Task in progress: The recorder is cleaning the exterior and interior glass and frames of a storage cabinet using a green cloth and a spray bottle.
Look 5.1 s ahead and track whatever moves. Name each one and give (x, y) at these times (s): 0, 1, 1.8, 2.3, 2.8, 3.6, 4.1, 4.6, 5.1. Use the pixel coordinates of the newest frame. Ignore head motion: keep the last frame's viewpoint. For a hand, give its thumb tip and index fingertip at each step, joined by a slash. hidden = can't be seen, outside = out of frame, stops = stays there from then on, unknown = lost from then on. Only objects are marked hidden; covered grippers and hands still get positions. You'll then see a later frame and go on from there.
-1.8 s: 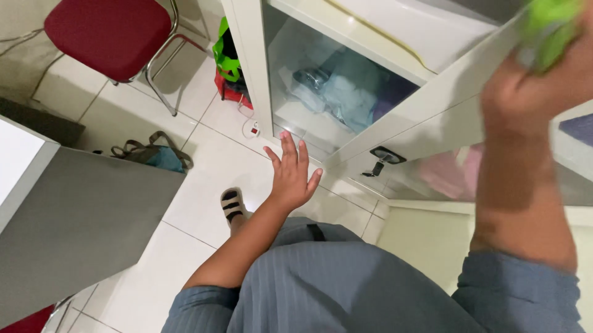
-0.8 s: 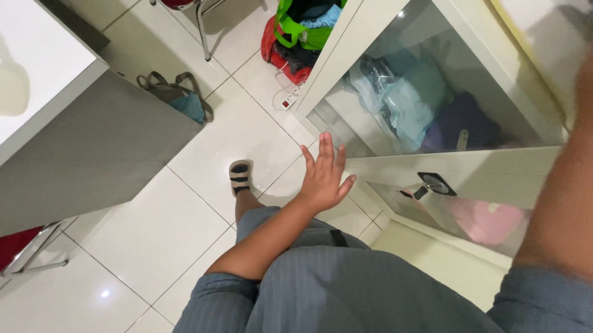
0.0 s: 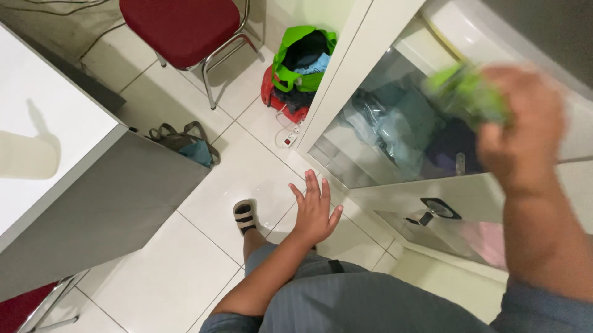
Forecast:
green cleaning cloth: (466, 93) hidden (385, 124) outside (300, 120) (339, 101) outside (332, 88) outside
left hand: (341, 206)/(323, 178) (339, 203)/(324, 173) (312, 209)/(290, 182) (303, 203)/(283, 173) (252, 154)/(224, 120) (273, 132)/(259, 91) (285, 106)/(275, 63) (288, 97)/(278, 53) (303, 109)/(295, 67)
right hand: (487, 119)/(477, 92) (491, 52)/(488, 22) (373, 135)/(348, 125) (353, 2)/outside (306, 126)/(281, 107) (321, 104)/(306, 91) outside (315, 92)/(302, 72) outside

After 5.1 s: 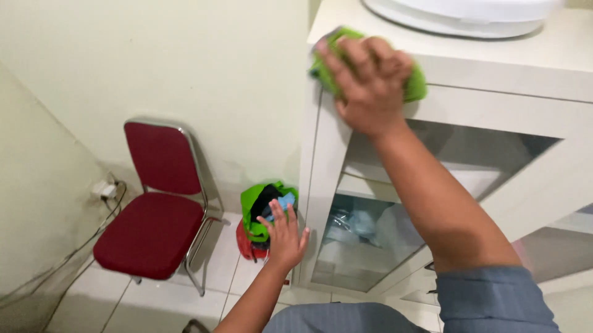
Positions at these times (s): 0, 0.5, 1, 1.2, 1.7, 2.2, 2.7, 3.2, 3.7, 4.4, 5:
green cleaning cloth: (368, 67) (522, 75) (549, 146) (483, 192) (556, 117) (465, 203) outside (401, 75) (297, 145) (417, 114) (360, 212)
left hand: (307, 228)/(288, 203) (380, 234)/(367, 208) (426, 257)/(414, 228) (426, 271)/(414, 242) (431, 280)/(419, 252) (410, 293)/(395, 266) (386, 289)/(370, 263) (322, 263)/(301, 238) (287, 234)/(268, 208) (325, 201)/(323, 177) (307, 208)/(317, 187)
right hand: (349, 81)/(325, 50) (480, 96)/(477, 97) (512, 143)/(515, 146) (450, 195)/(458, 189) (541, 122)/(531, 111) (447, 205)/(435, 197) (572, 87)/outside (346, 70)/(377, 16) (278, 153)/(256, 139) (416, 128)/(398, 105) (351, 222)/(327, 213)

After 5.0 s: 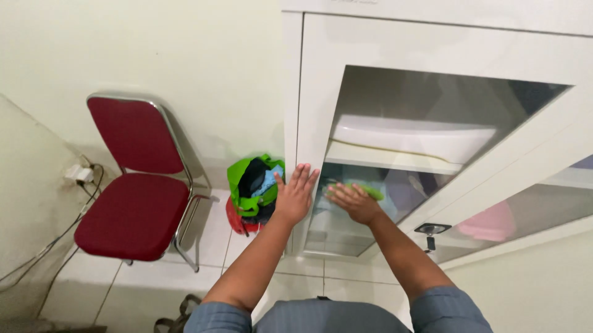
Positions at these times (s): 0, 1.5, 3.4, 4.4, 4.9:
green cleaning cloth: (361, 191) outside hidden hidden outside
left hand: (307, 192)/(316, 170) outside outside outside outside
right hand: (353, 201)/(327, 195) outside outside outside outside

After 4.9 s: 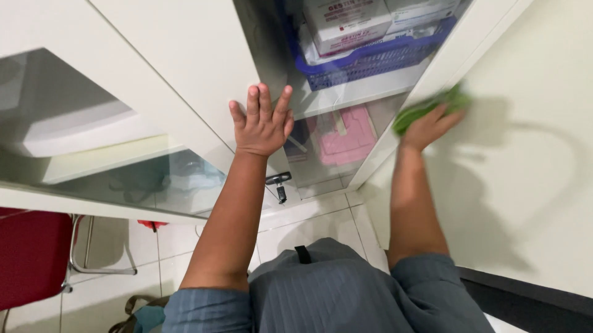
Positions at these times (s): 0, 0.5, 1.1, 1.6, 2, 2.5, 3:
green cleaning cloth: (428, 111) (460, 82) (530, 18) outside (194, 75) (241, 175) hidden
left hand: (286, 109)/(288, 85) (288, 111)/(291, 86) (281, 109)/(280, 81) (283, 128)/(280, 101) (250, 199)/(253, 189) (199, 232)/(195, 211) (193, 248)/(179, 224)

